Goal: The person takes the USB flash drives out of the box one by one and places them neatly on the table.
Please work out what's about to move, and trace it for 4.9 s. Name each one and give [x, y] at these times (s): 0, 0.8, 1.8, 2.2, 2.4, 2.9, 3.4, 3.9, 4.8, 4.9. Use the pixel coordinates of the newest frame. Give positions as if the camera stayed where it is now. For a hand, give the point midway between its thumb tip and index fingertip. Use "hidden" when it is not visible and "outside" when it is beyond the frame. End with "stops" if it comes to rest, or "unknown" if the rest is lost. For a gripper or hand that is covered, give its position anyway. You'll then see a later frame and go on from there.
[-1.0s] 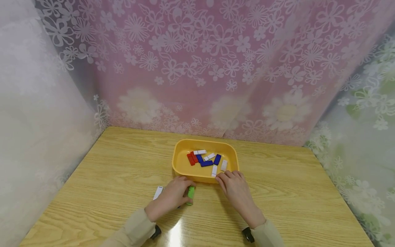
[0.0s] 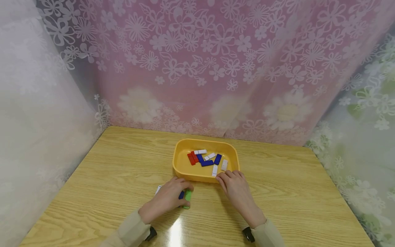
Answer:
red USB flash drive: [191, 159] [191, 159] [194, 158] [194, 155] [196, 152] [194, 165] [198, 191] [198, 199] [193, 201] [193, 201]
left hand: [196, 196] [195, 153] [198, 158] [199, 155] [202, 153] [201, 164] [205, 189] [206, 197] [200, 179] [199, 176]

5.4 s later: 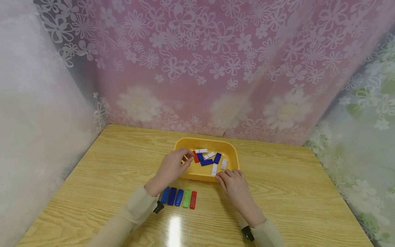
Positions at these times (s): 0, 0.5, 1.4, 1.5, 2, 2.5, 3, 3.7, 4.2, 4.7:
red USB flash drive: [196, 157] [196, 157] [198, 156] [199, 159] [199, 155] [202, 170] [205, 193] [203, 198] [198, 201] [199, 201]
left hand: [198, 159] [203, 151] [203, 157] [204, 156] [206, 151] [209, 165] [212, 189] [211, 199] [208, 192] [200, 165]

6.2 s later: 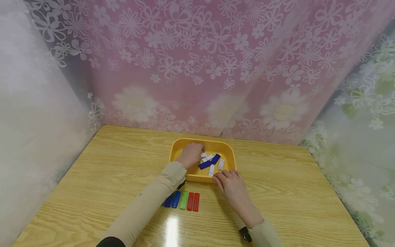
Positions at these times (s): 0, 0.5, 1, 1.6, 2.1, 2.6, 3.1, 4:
white USB flash drive: [203, 154] [201, 150] [203, 159] [207, 199] [203, 202] stops
left hand: [207, 154] [208, 149] [210, 157] [214, 194] [209, 199] [211, 196] [195, 166] [192, 176]

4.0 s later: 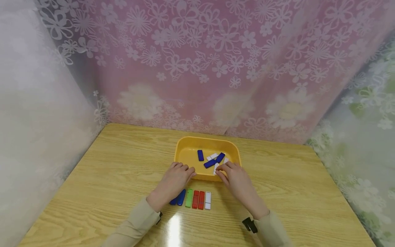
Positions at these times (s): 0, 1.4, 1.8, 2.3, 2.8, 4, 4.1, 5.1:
dark blue USB flash drive: [201, 155] [198, 153] [209, 152] [218, 178] [219, 198] [216, 201] stops
right hand: [221, 172] [200, 154] [210, 150] [221, 175] [222, 196] [226, 177] [227, 173] [219, 168]

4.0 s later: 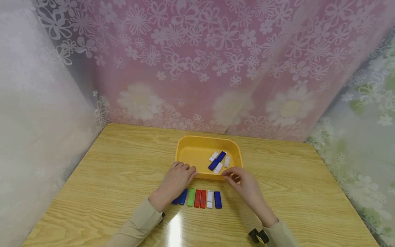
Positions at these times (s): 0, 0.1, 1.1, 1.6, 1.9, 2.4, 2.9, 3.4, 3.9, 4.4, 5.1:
white rounded USB flash drive: [218, 168] [218, 168] [218, 166] [218, 166] [218, 164] [217, 160] [227, 169] [226, 197] [225, 199] stops
right hand: [228, 176] [229, 172] [220, 167] [219, 167] [219, 167] [220, 155] [229, 164] [228, 191] [228, 194] [231, 184] [224, 161]

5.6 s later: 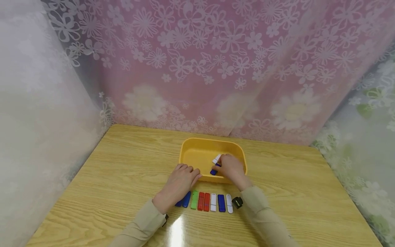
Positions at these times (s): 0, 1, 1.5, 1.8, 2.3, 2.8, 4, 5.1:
dark blue USB flash drive: [215, 169] [219, 163] [230, 164] [238, 178] [237, 202] stops
off-white USB flash drive: [232, 165] [232, 165] [232, 165] [232, 165] [232, 165] [232, 165] hidden [223, 162]
right hand: [220, 167] [220, 159] [233, 159] [241, 173] [239, 197] [240, 197] [232, 161] [228, 163]

